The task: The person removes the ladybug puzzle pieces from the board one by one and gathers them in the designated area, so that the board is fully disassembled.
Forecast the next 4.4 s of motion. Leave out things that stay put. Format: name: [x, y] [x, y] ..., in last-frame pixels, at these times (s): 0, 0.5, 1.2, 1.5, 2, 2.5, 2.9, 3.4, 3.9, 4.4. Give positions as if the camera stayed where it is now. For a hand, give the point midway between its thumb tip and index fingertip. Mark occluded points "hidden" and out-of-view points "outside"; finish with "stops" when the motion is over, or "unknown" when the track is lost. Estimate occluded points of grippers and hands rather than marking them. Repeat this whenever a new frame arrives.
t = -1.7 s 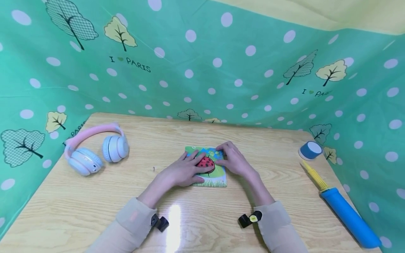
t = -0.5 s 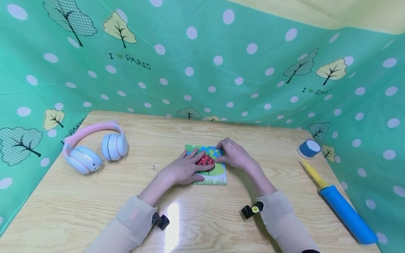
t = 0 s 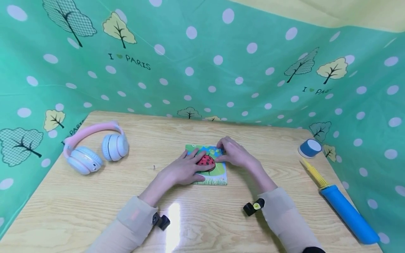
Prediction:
blue flower puzzle piece: [217, 152] [218, 151] [223, 148] [243, 147] [271, 150] [277, 153] stops
right hand: [214, 155] [213, 154] [221, 145] [242, 143] [270, 146] [275, 149] [275, 150] [275, 149] [277, 144] [258, 134]

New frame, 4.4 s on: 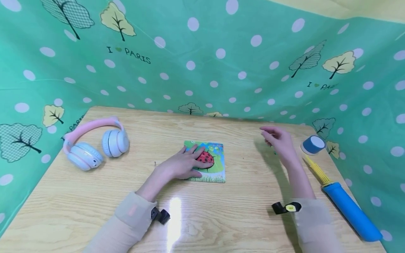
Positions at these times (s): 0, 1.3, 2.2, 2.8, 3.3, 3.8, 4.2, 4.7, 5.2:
red and green puzzle piece: [215, 158] [215, 158] [215, 158] [216, 159] [216, 158] [216, 158] [217, 158] [230, 154] [269, 157]
right hand: [261, 130] [212, 161] [211, 161] [211, 162] [211, 161] [213, 158] [213, 155] [228, 150] [267, 152]

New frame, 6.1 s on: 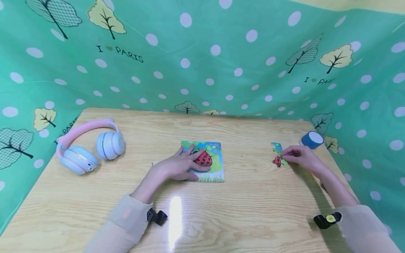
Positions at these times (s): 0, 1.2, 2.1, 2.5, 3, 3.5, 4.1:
right hand: [282, 158] [278, 145] [220, 150] [210, 164] [209, 170] stops

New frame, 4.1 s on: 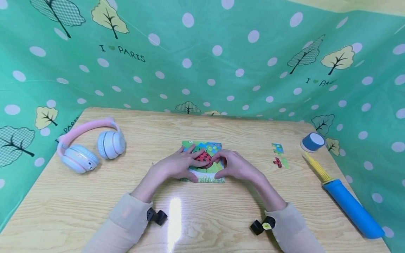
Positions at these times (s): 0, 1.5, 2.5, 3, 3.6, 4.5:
green and white puzzle piece: [216, 170] [216, 170] [216, 169] [216, 171] [220, 167] [288, 178]
right hand: [210, 171] [209, 171] [209, 171] [210, 170] [219, 162] [286, 171]

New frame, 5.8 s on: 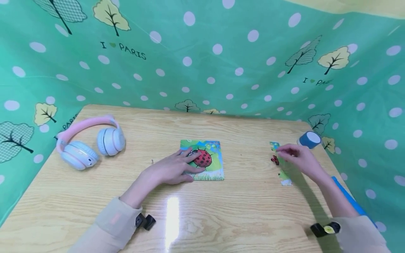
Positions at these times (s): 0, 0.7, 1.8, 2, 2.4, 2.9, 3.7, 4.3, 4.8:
right hand: [277, 153] [219, 135] [202, 146] [202, 147] [202, 147] [203, 148] [204, 148] stops

